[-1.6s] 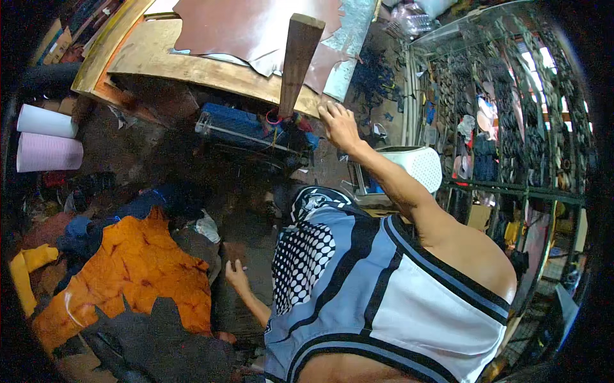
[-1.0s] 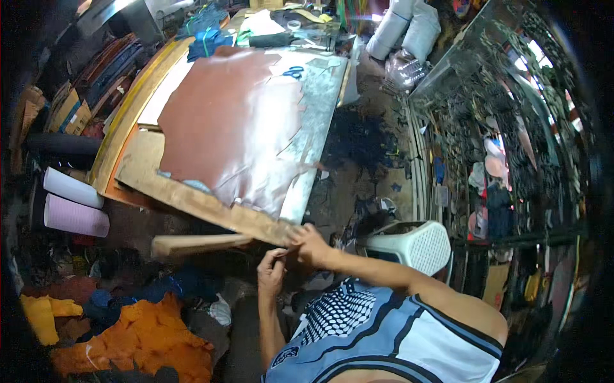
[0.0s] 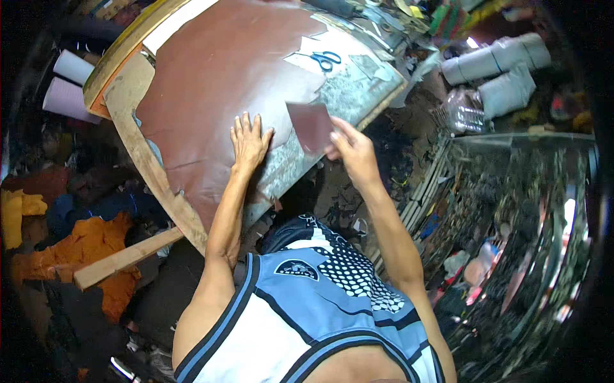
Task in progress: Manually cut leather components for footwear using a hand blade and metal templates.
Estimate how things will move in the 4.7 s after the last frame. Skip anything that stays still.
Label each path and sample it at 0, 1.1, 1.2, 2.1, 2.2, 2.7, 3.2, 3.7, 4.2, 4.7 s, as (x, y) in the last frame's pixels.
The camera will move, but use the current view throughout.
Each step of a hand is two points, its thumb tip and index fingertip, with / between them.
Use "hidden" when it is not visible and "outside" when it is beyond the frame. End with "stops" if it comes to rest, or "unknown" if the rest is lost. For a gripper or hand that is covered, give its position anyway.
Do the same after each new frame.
small brown leather piece: (309, 125) (269, 96) (269, 96) (269, 96) (269, 96) (286, 83) (336, 78) (373, 15) (363, 11) (363, 11)
left hand: (271, 131)/(256, 115) (273, 105)/(254, 102) (274, 104)/(254, 103) (257, 94)/(237, 95) (265, 90)/(238, 93) (300, 86)/(272, 82) (338, 96)/(327, 79) (319, 95)/(296, 84) (291, 86)/(268, 82) (276, 82)/(255, 77)
right hand: (332, 135)/(330, 121) (353, 103)/(344, 101) (352, 104)/(345, 102) (356, 102)/(349, 99) (356, 102)/(349, 99) (342, 92)/(337, 91) (334, 82)/(330, 81) (377, 20)/(376, 18) (392, 25)/(395, 24) (359, 6)/(359, 3)

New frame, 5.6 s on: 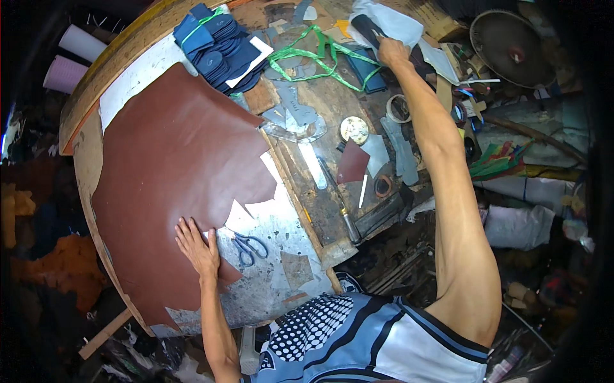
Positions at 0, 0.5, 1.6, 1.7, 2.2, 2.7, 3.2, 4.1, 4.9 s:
green plastic string: (321, 59) (321, 59) (321, 59) (321, 59) (321, 59) (316, 50) (320, 41) (363, 53) (388, 58)
round-ended metal template: (298, 107) (298, 107) (298, 106) (300, 108) (320, 139) stops
right hand: (382, 49)/(378, 38) (295, 129)/(306, 115) (299, 137)/(301, 119) (300, 137)/(303, 118) (301, 101)/(308, 89) (301, 72)/(304, 59) (330, 51)/(328, 40) (381, 42)/(378, 36) (312, 55)/(327, 51)

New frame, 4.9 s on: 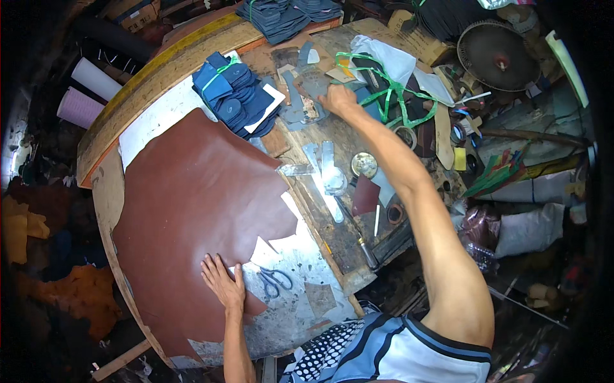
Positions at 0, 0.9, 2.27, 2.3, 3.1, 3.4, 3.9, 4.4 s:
large brown leather hide: (197, 215) (197, 215) (197, 215) (197, 215) (197, 215) (197, 215) (197, 215) (212, 228)
dark-handled cutting blade: (366, 250) (366, 250) hidden hidden (377, 231) (321, 283) (298, 304) hidden
broad grey metal template: (315, 85) (314, 82) hidden hidden hidden hidden hidden (275, 131)
left hand: (238, 266)/(215, 256) (240, 268)/(217, 257) (242, 260)/(219, 249) (242, 258)/(219, 248) (191, 317)/(174, 313) (171, 320)/(154, 317) (160, 313)/(149, 308) (151, 318)/(146, 313)
right hand: (320, 97)/(332, 92) (318, 88)/(330, 79) (341, 230)/(343, 220) (346, 231)/(347, 219) (370, 213)/(371, 195) (305, 265)/(309, 250) (281, 282)/(287, 267) (276, 280)/(285, 262)

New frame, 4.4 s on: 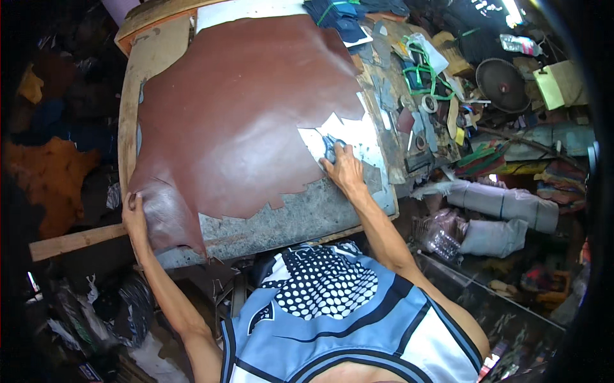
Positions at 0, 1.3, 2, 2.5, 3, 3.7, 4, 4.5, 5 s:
large brown leather hide: (245, 120) (240, 116) (235, 92) (270, 87) (259, 109) (277, 139) (280, 139) (274, 152) (276, 157)
blue-handled scissors: (331, 146) (374, 93) (387, 118) (395, 136) stops
left hand: (139, 194)/(131, 192) (155, 181)/(135, 184) (122, 131)/(108, 123) outside (196, 183)/(183, 180) (200, 224)/(191, 216) (207, 234)/(200, 225) (207, 238)/(206, 233) (180, 243)/(178, 237)
right hand: (325, 161)/(338, 146) (373, 95)/(374, 89) (363, 75)/(361, 73) (313, 195)/(303, 187) (368, 133)/(360, 144) (401, 101)/(395, 98) (402, 103)/(406, 89) (364, 122)/(350, 113) (404, 121)/(405, 112)

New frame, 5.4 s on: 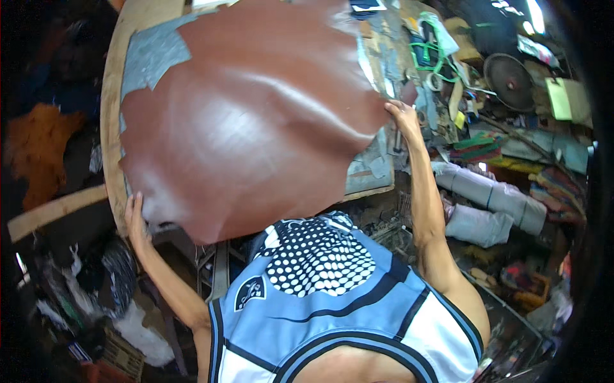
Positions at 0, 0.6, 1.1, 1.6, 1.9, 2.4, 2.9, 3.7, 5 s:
large brown leather hide: (254, 120) (240, 113) (212, 116) (210, 75) (233, 87) (232, 101) (225, 90) (253, 98) (238, 67)
dark-handled cutting blade: hidden hidden hidden hidden hidden (326, 26) (339, 61) (362, 147) (367, 182)
left hand: (138, 193)/(137, 190) (123, 153)/(123, 149) (61, 85)/(60, 77) (100, 4)/outside (200, 94)/(193, 83) (206, 167)/(177, 168) (198, 169)/(192, 168) (148, 81)/(135, 76) (221, 121)/(205, 104)
right hand: (389, 104)/(387, 103) (381, 109)/(379, 96) (374, 121)/(374, 106) (357, 114)/(352, 110) (336, 31)/(333, 27) (289, 10)/(293, 8) outside (344, 116)/(344, 123) (366, 161)/(359, 164)

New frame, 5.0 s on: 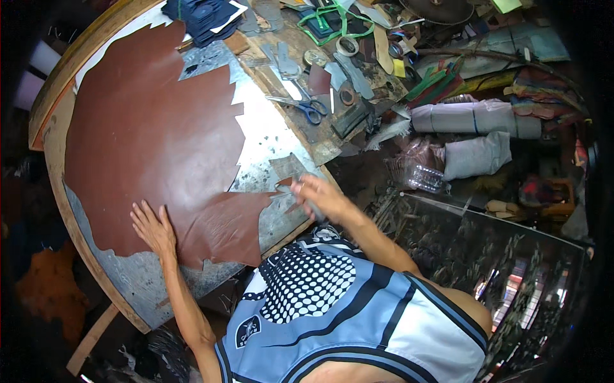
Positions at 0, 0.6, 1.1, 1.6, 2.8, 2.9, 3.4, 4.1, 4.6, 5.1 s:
dark-handled cutting blade: (310, 201) (343, 68) (357, 76) (295, 73) hidden hidden hidden (334, 169) (316, 195) (292, 185)
pentagonal metal template: (287, 168) (287, 168) (287, 168) (287, 168) (287, 168) (287, 168) (290, 116) (296, 134) (270, 178) (246, 225)
right hand: (297, 182)/(295, 187) (336, 74)/(344, 73) (343, 70)/(345, 71) (287, 69)/(301, 62) (319, 134)/(309, 116) (324, 160)/(312, 141) (293, 103)/(292, 93) (314, 146)/(315, 139) (298, 175)/(300, 165) (293, 198)/(294, 182)

